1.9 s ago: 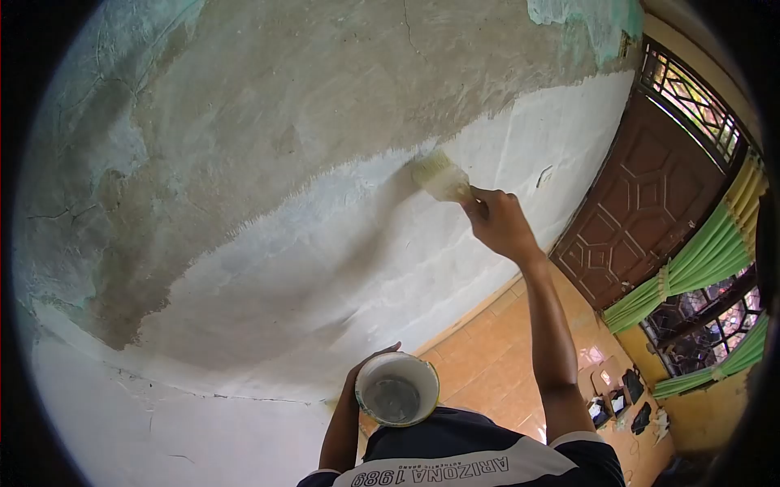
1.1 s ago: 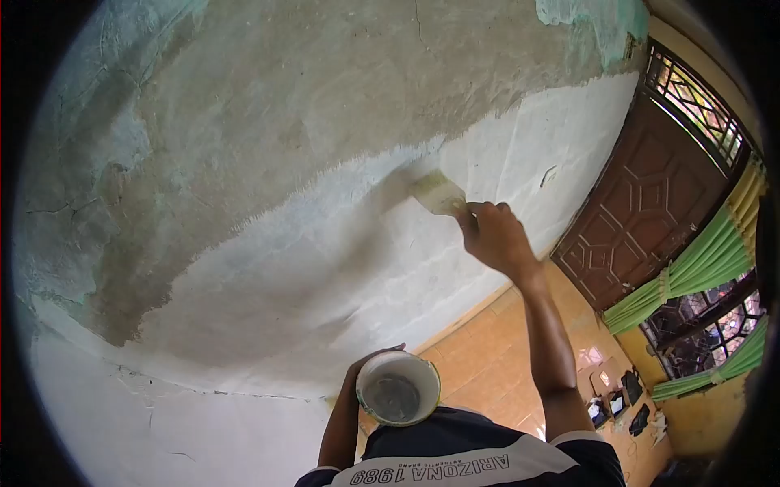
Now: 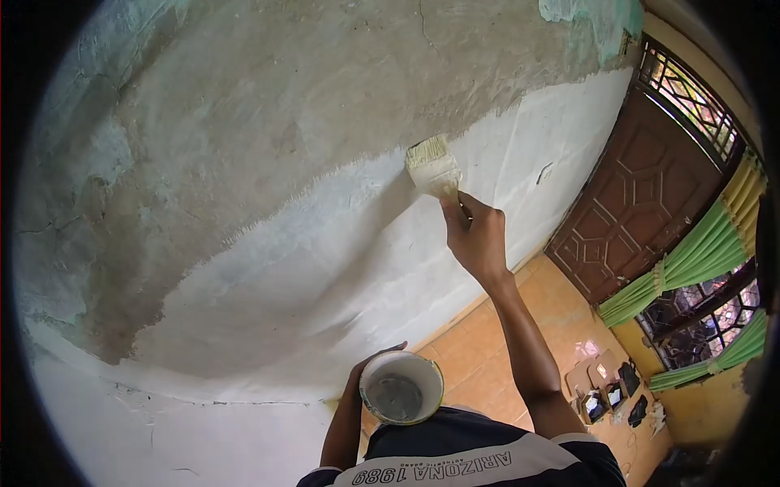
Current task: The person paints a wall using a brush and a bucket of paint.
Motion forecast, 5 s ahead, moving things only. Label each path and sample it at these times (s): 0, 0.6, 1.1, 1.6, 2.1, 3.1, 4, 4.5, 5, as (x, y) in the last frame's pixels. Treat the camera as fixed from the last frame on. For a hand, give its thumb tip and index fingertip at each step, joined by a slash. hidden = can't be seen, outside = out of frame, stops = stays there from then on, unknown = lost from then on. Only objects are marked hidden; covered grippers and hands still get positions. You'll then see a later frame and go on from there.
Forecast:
wide paint brush: (438, 174) (452, 164) (453, 166) (457, 164) (462, 165) (461, 161) (437, 177) (449, 169) (437, 169)
right hand: (445, 201)/(449, 203) (462, 192)/(464, 193) (465, 190)/(467, 200) (464, 190)/(466, 193) (476, 191)/(476, 187) (473, 188)/(475, 182) (454, 197)/(460, 209) (470, 193)/(476, 200) (457, 201)/(463, 198)

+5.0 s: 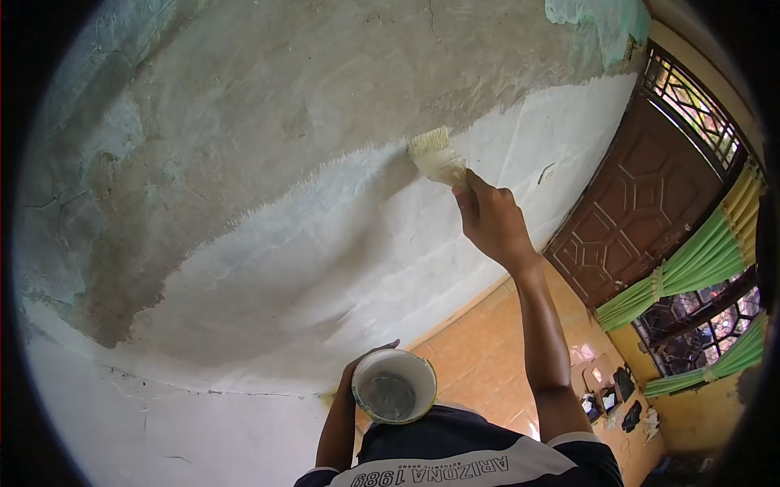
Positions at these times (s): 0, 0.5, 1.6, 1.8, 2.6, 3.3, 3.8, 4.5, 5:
wide paint brush: (441, 161) (442, 180) (439, 172) (438, 176) (433, 164) (434, 168) (462, 167) (444, 168) (441, 177)
right hand: (459, 193)/(466, 190) (460, 208)/(466, 206) (455, 201)/(463, 208) (455, 204)/(463, 210) (445, 199)/(455, 186) (450, 195)/(457, 199) (474, 199)/(476, 195) (465, 188)/(472, 197) (458, 200)/(466, 209)

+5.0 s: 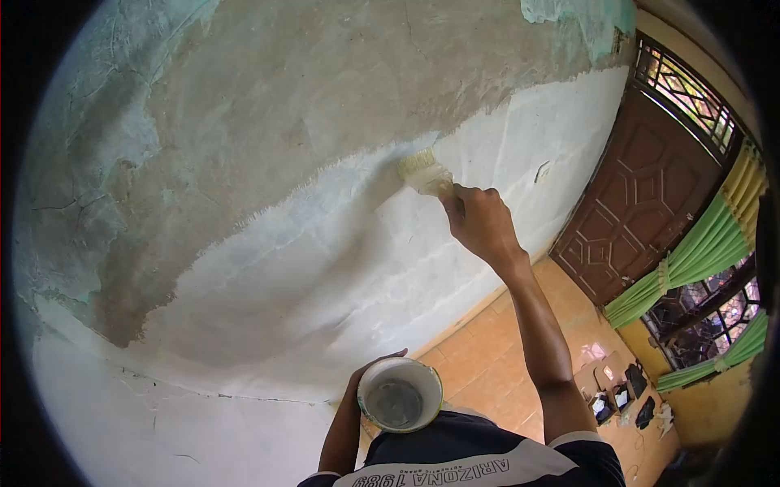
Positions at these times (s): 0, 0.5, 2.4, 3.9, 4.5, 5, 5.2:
wide paint brush: (430, 177) (428, 172) (452, 184) (447, 157) (457, 174) (446, 152) (454, 171)
small white paint bucket: (400, 394) (402, 393) (402, 383) (395, 376) (398, 385) stops
left hand: (402, 352)/(404, 368) (402, 349)/(405, 367) (405, 341)/(408, 355) (396, 330)/(402, 350) (401, 342)/(403, 358) stops
right hand: (448, 197)/(456, 205) (447, 193)/(454, 200) (471, 199)/(478, 201) (452, 184)/(459, 179) (473, 193)/(479, 197) (464, 176)/(470, 181) (471, 194)/(480, 199)

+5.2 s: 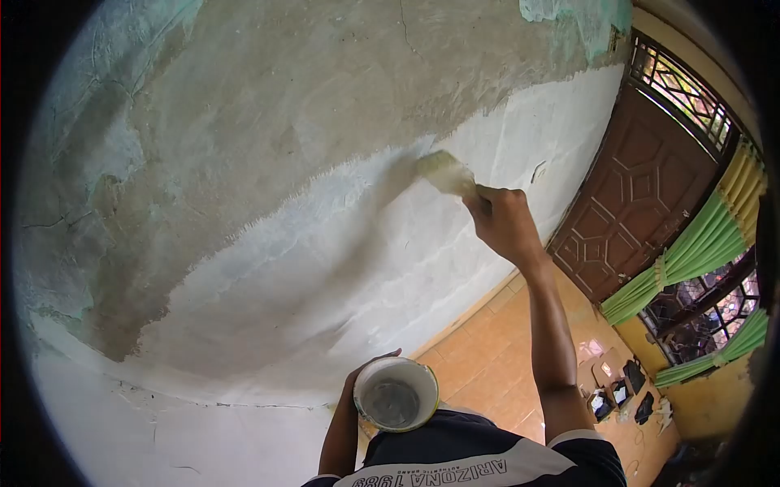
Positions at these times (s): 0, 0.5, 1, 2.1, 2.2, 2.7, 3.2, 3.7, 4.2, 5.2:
wide paint brush: (451, 177) (455, 141) (452, 186) (460, 144) (469, 120) (472, 165) (452, 153) (450, 157) (465, 147) (458, 168)
right hand: (469, 200)/(478, 205) (475, 163)/(481, 168) (476, 197)/(482, 205) (483, 167)/(487, 173) (486, 151)/(490, 158) (488, 194)/(492, 187) (459, 186)/(463, 176) (456, 188)/(460, 180) (483, 177)/(493, 162) (480, 182)/(484, 176)

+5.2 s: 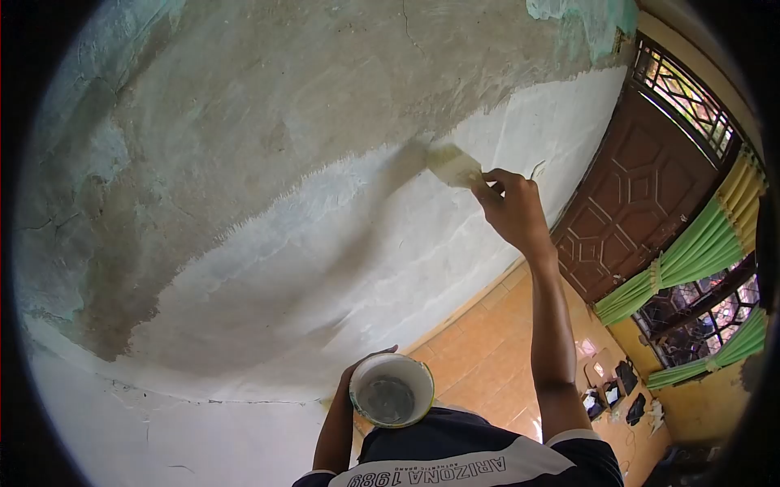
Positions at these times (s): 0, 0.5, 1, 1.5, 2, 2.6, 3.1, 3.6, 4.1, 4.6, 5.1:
wide paint brush: (457, 168) (478, 132) (451, 150) (464, 165) (459, 143) (477, 120) (446, 227) (390, 386) (385, 393) (393, 391) (395, 383)
small white paint bucket: (391, 390) (391, 391) (388, 389) (393, 392) (389, 392) (391, 392) (392, 393) (400, 401) (399, 410) (406, 410) (400, 402)
left hand: (392, 348)/(394, 364) (389, 347)/(393, 365) (391, 346)/(392, 363) (398, 352)/(398, 367) (389, 348)/(393, 367) (394, 351)/(396, 366) (393, 352)/(398, 366) (395, 370)/(406, 374) (404, 364)/(415, 364) (418, 366)/(427, 367) (408, 356)/(413, 369)
right hand: (479, 183)/(484, 176) (488, 165)/(496, 155) (456, 181)/(463, 172) (484, 181)/(487, 182) (475, 165)/(477, 168) (490, 150)/(494, 157) (471, 252)/(472, 245) (410, 396)/(403, 391) (409, 403)/(391, 393) (407, 408)/(406, 402) (422, 389)/(413, 379)

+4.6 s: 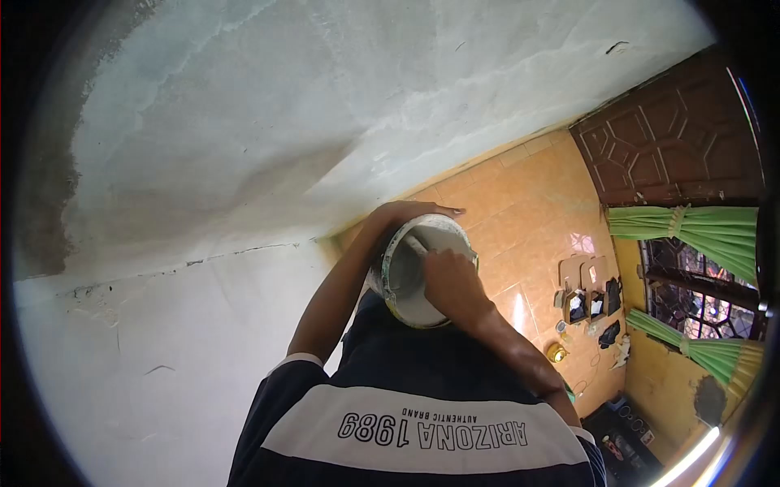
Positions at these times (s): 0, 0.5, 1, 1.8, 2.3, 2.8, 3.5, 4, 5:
wide paint brush: (417, 247) (428, 240) (634, 27) outside hidden outside outside outside outside
small white paint bucket: (424, 272) (419, 261) (418, 256) (420, 251) (420, 251) (421, 252) (418, 246) stops
left hand: (449, 216)/(456, 219) (440, 200)/(441, 218) stops
right hand: (432, 274)/(432, 264) (466, 256)/(455, 237) (647, 82)/(635, 67) outside outside (628, 12)/(620, 18) outside/(619, 9) outside (637, 6)/(630, 9)

